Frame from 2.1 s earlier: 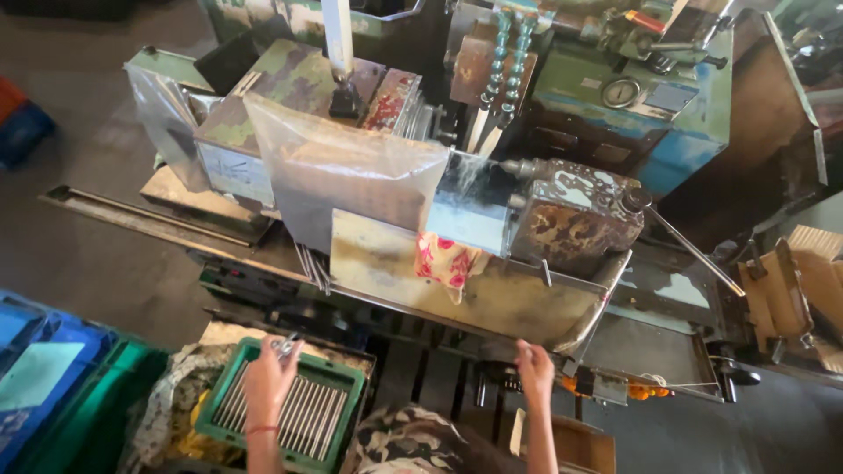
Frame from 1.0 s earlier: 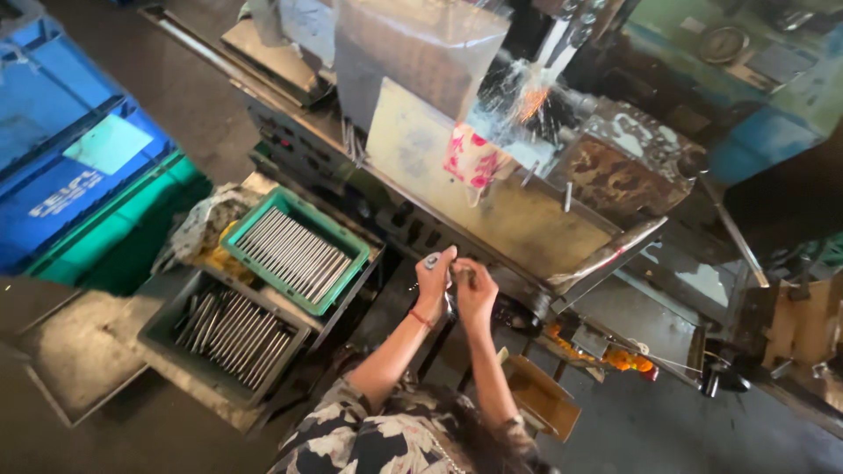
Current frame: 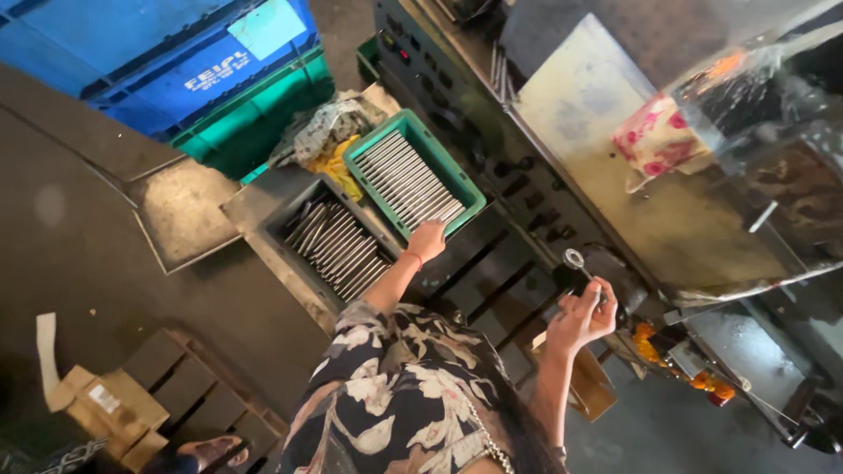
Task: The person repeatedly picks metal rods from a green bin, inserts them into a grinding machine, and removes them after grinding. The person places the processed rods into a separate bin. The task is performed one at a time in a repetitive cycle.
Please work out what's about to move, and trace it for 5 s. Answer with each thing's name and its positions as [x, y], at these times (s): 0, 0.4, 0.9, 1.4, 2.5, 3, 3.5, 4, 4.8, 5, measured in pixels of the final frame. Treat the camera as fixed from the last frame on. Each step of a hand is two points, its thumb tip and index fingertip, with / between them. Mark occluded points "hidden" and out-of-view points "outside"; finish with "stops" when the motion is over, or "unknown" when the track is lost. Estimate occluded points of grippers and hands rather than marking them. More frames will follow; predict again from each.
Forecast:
steel rod: [445, 216] [433, 229] stops
steel rod: hidden hidden [359, 265] [399, 243] [530, 272] [562, 278] [631, 334] [633, 336] [633, 295] [587, 274]
ring-shaped metal driving dog: [574, 259] [535, 262] [506, 266] [479, 257] [536, 267] [564, 275] [630, 329] [677, 322] [675, 275] [624, 247]
small metal tightening key: hidden hidden hidden hidden [563, 305] [585, 315] [647, 366] [680, 361] [671, 308] [655, 308]
left hand: [447, 230]/[446, 222] [358, 252]/[354, 240] [359, 254]/[358, 251] [408, 235]/[413, 234] [543, 289]/[547, 268] [584, 301]/[577, 290] [660, 357]/[648, 343] [692, 339]/[683, 335] [686, 286]/[677, 283] [627, 239]/[611, 243]
right hand: [597, 284]/[595, 281] [556, 283]/[556, 280] [523, 286]/[526, 283] [500, 275]/[503, 269] [563, 301]/[556, 294] [585, 310]/[573, 314] [638, 362]/[652, 356] [670, 374]/[654, 368] [663, 311]/[662, 329] [645, 298]/[648, 319]

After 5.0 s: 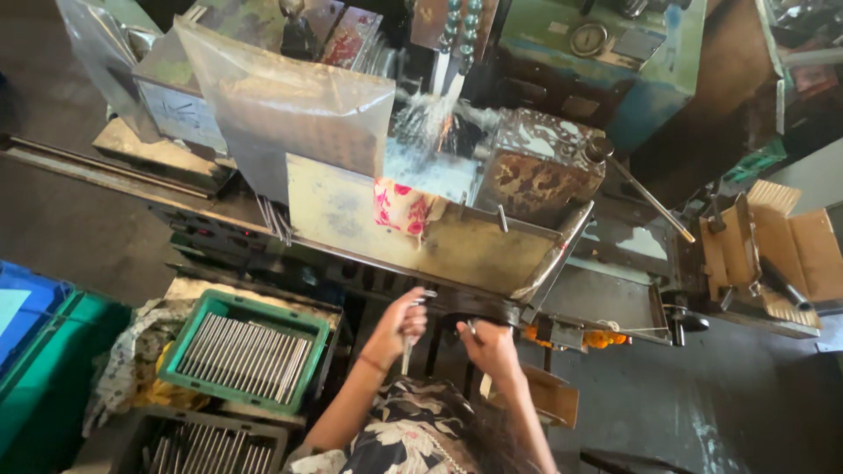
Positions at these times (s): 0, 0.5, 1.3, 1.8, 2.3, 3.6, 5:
steel rod: [410, 337] [310, 320] [428, 176] [453, 123] [447, 121] [441, 105] [445, 80]
ring-shaped metal driving dog: [421, 296] [293, 296] [437, 139] hidden hidden [426, 98] [411, 65]
ring-shaped metal driving dog: hidden hidden hidden [429, 81] [425, 84] [429, 85] [418, 68]
small metal tightening key: [472, 329] [450, 308] hidden hidden hidden hidden hidden
long metal tailstock lever: [652, 199] [652, 199] [652, 199] [639, 188] [635, 192] [641, 184] [647, 197]
left hand: [419, 289]/[411, 299] [285, 278]/[288, 294] [448, 141]/[446, 143] [455, 79]/[450, 83] [449, 85]/[438, 78] [456, 83]/[434, 77] [433, 59]/[428, 70]
right hand: [458, 328]/[475, 340] [438, 302]/[447, 315] [603, 191]/[605, 200] [673, 181]/[674, 203] [674, 189]/[670, 213] [683, 182]/[679, 201] [615, 288]/[604, 296]

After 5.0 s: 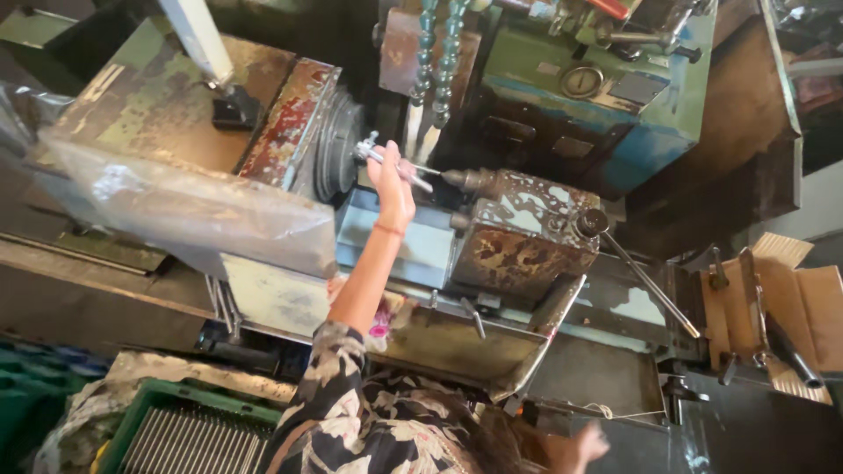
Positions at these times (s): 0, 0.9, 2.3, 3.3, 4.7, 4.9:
steel rod: [402, 171] [201, 400] [300, 463] outside outside outside
steel rod: [408, 165] [389, 181] hidden hidden hidden hidden
ring-shaped metal driving dog: [366, 147] [360, 176] hidden hidden hidden hidden
ring-shaped metal driving dog: [373, 155] [197, 403] outside outside outside outside
left hand: [391, 146]/[387, 156] [215, 402]/[186, 412] outside outside outside outside
right hand: [612, 401]/[599, 406] [460, 415]/[454, 416] outside outside outside outside

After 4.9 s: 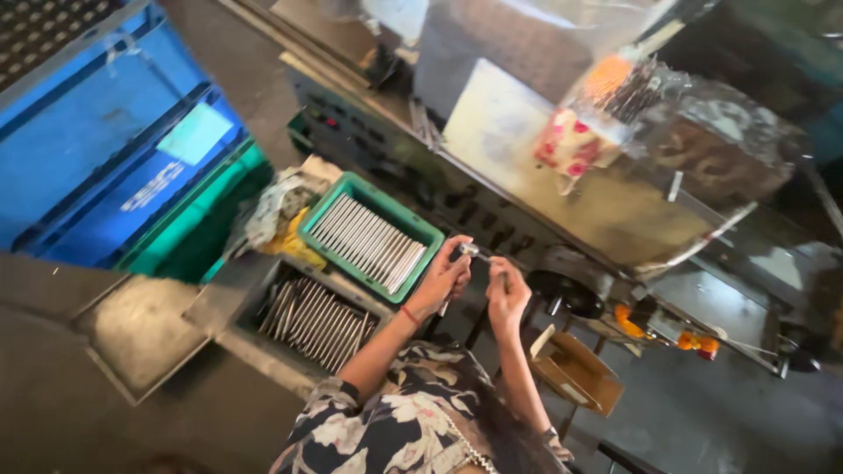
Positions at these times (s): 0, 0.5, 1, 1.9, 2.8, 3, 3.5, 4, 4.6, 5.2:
steel rod: [454, 276] [491, 272] [504, 272] [514, 328] [510, 309] [466, 295] [468, 257] [493, 163] [642, 102] [646, 81]
ring-shaped metal driving dog: [468, 249] [494, 271] [506, 269] [545, 292] [512, 278] [448, 270] [453, 234] [508, 133] [664, 69] hidden
small metal tightening key: hidden hidden [532, 294] [568, 326] [624, 368] [624, 389] [607, 312] [647, 256] outside hidden
long metal tailstock lever: [819, 155] [819, 155] [819, 155] [819, 155] [819, 155] [819, 155] [819, 155] [819, 155] [819, 155] outside
left hand: [468, 261]/[471, 246] [505, 286]/[500, 268] [526, 280]/[520, 276] [561, 302]/[553, 300] [516, 264]/[507, 280] [452, 252]/[450, 271] [448, 215]/[450, 232] [517, 137]/[514, 134] [673, 68]/[666, 75] [667, 37]/[660, 37]
right hand: [497, 266]/[494, 259] [526, 271]/[513, 285] [526, 294]/[535, 284] [564, 338]/[555, 343] [614, 356]/[617, 376] [621, 372]/[611, 385] [599, 301]/[598, 316] [651, 239]/[641, 253] outside outside

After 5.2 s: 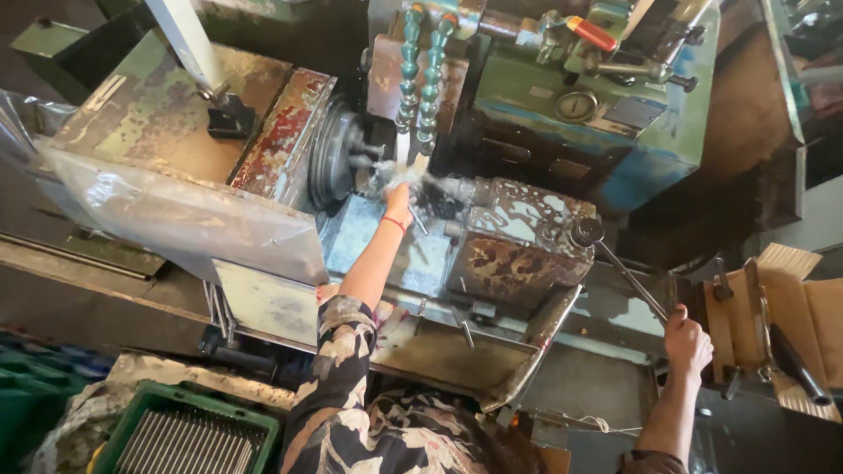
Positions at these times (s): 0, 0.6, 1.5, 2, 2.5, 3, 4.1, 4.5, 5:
steel rod: [408, 178] [407, 182] [412, 179] [417, 191] [398, 193] [392, 184] [388, 193] [324, 292] [216, 396]
steel rod: [412, 215] [416, 201] [402, 184] [409, 194] [404, 193] [408, 178] [399, 177] stops
ring-shaped metal driving dog: [383, 170] [382, 167] [389, 167] [397, 173] [376, 179] [368, 176] [360, 172] [313, 287] [210, 396]
ring-shaped metal driving dog: hidden hidden [377, 172] [385, 175] [386, 177] [383, 167] [363, 160] [367, 178] [367, 178]
long metal tailstock lever: [636, 283] [633, 288] [638, 280] [638, 281] [638, 279] [637, 280] [642, 301] stops
left hand: [413, 168]/[408, 169] [414, 169]/[400, 159] [410, 157]/[392, 157] [410, 160]/[403, 165] [395, 163]/[389, 161] [384, 152]/[375, 152] [379, 164]/[374, 167] [332, 297]/[336, 295] [236, 394]/[216, 391]
right hand: [679, 297]/[675, 322] [680, 305]/[675, 330] [693, 294]/[686, 318] [694, 295]/[685, 317] [692, 296]/[686, 315] [691, 295]/[683, 314] [548, 426]/[527, 429] [552, 440]/[543, 446] [462, 410]/[456, 404]

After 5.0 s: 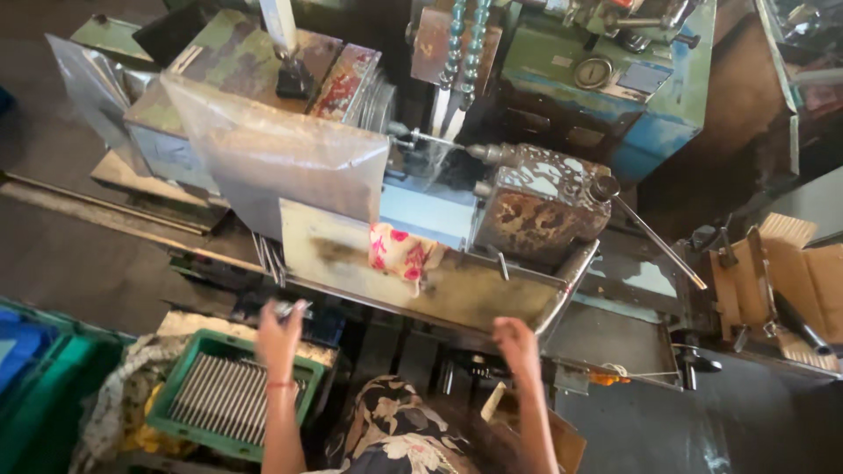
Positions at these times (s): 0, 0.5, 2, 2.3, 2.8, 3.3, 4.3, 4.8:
steel rod: [287, 312] [442, 344] [272, 430] [272, 443] stops
steel rod: hidden hidden hidden hidden outside [281, 447] [321, 452] [325, 473]
ring-shaped metal driving dog: [283, 309] [446, 350] [346, 417] [368, 442] [357, 448] [318, 439] [332, 439] [332, 465]
left hand: [306, 308]/[287, 308] [468, 342]/[456, 363] [255, 446]/[249, 431] [214, 473]/[213, 466] outside [285, 453]/[289, 434] [344, 460]/[333, 442] outside/[345, 469]
right hand: [502, 325]/[496, 322] [494, 356]/[484, 369] [379, 435]/[378, 427] [394, 457]/[395, 449] [381, 464]/[384, 453] [348, 450]/[348, 438] [381, 433]/[371, 455] outside/[380, 470]

